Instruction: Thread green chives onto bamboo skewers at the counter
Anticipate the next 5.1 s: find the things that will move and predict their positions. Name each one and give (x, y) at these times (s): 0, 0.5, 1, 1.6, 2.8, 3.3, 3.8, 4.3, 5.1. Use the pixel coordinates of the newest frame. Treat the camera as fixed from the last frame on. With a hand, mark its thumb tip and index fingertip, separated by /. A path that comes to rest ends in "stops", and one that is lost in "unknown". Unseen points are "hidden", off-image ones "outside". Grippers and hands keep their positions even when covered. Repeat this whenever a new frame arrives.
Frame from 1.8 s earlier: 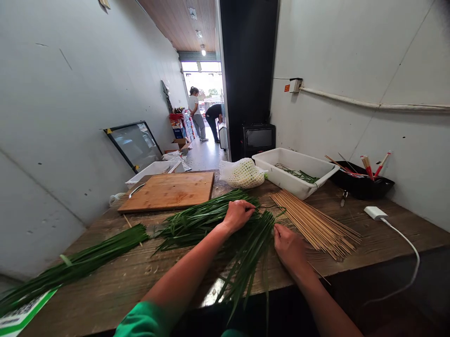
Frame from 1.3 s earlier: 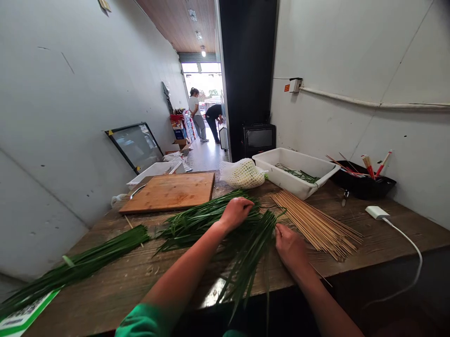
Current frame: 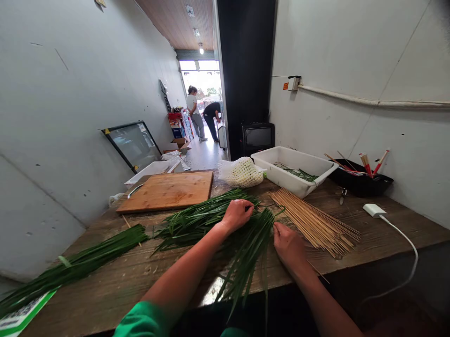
left hand: (252, 207)/(255, 208) (253, 207)/(256, 208) (259, 214)/(262, 216) (245, 214)/(245, 215) (253, 207)/(257, 205) (253, 207)/(258, 205) (254, 210)/(259, 210) (245, 216)/(247, 215) (249, 207)/(251, 208)

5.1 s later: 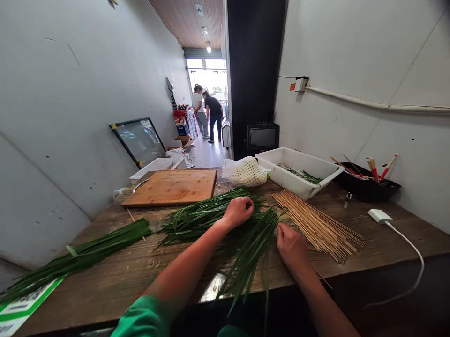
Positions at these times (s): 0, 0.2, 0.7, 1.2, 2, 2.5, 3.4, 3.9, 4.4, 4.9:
left hand: (252, 207)/(254, 208) (256, 208)/(256, 209) (255, 206)/(258, 205) (256, 207)/(260, 206) (259, 213)/(266, 212) (247, 214)/(247, 213) (249, 206)/(250, 208) (247, 204)/(253, 202) (252, 204)/(255, 206) (256, 208)/(258, 205)

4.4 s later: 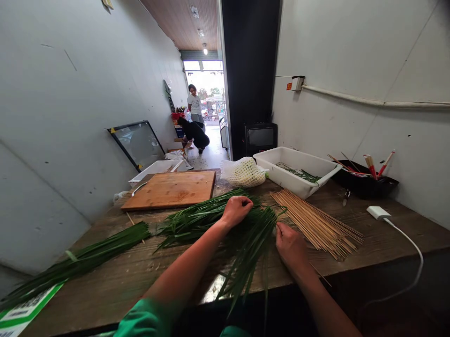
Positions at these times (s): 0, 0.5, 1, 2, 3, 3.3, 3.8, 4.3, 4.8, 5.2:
left hand: (251, 204)/(253, 206) (255, 208)/(256, 205) (251, 205)/(256, 203) (257, 205)/(259, 206) (258, 208)/(261, 208) (256, 208)/(259, 210) (248, 212)/(249, 213) (249, 209)/(251, 209) (249, 204)/(251, 203) (245, 201)/(249, 193)

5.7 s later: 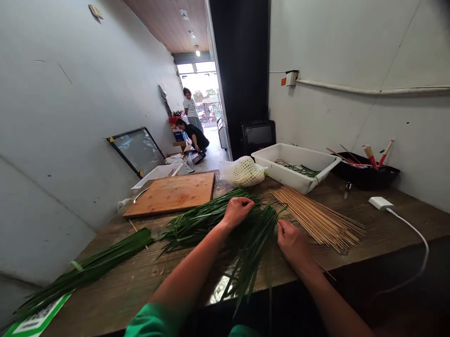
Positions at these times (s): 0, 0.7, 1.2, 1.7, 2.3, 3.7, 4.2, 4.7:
left hand: (253, 202)/(255, 205) (256, 204)/(257, 204) (255, 204)/(257, 203) (256, 204)/(258, 204) (256, 205)/(258, 204) (256, 204)/(258, 204) (256, 205)/(259, 204) (260, 209)/(263, 207)

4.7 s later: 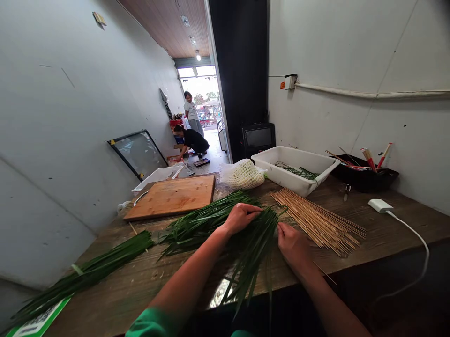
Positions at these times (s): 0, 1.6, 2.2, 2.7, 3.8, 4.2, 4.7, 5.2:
bamboo skewer threaded with green chives: (259, 243) (336, 215) (272, 239) (264, 237) stops
left hand: (259, 212)/(263, 210) (253, 231)/(254, 231) (252, 212)/(257, 210) (251, 205)/(254, 200) (260, 204)/(261, 202) stops
right hand: (279, 227)/(276, 231) (354, 216)/(354, 219) (291, 220)/(287, 220) (282, 221)/(280, 220) (281, 223)/(279, 226) stops

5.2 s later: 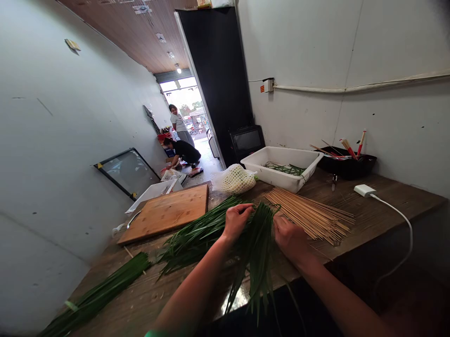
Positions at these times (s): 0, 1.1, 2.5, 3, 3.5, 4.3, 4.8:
bamboo skewer threaded with green chives: (259, 239) (260, 239) (262, 239) (272, 244) stops
left hand: (253, 208)/(255, 205) (252, 207)/(253, 205) (249, 207)/(252, 203) (255, 223)/(254, 222) (253, 217)/(253, 221) (267, 209)/(270, 208) (265, 209)/(266, 209)
right hand: (276, 222)/(274, 225) (276, 223)/(274, 226) (281, 221)/(278, 223) (291, 225)/(290, 224) (290, 225)/(289, 224) (289, 227)/(286, 232) (289, 226)/(286, 230)

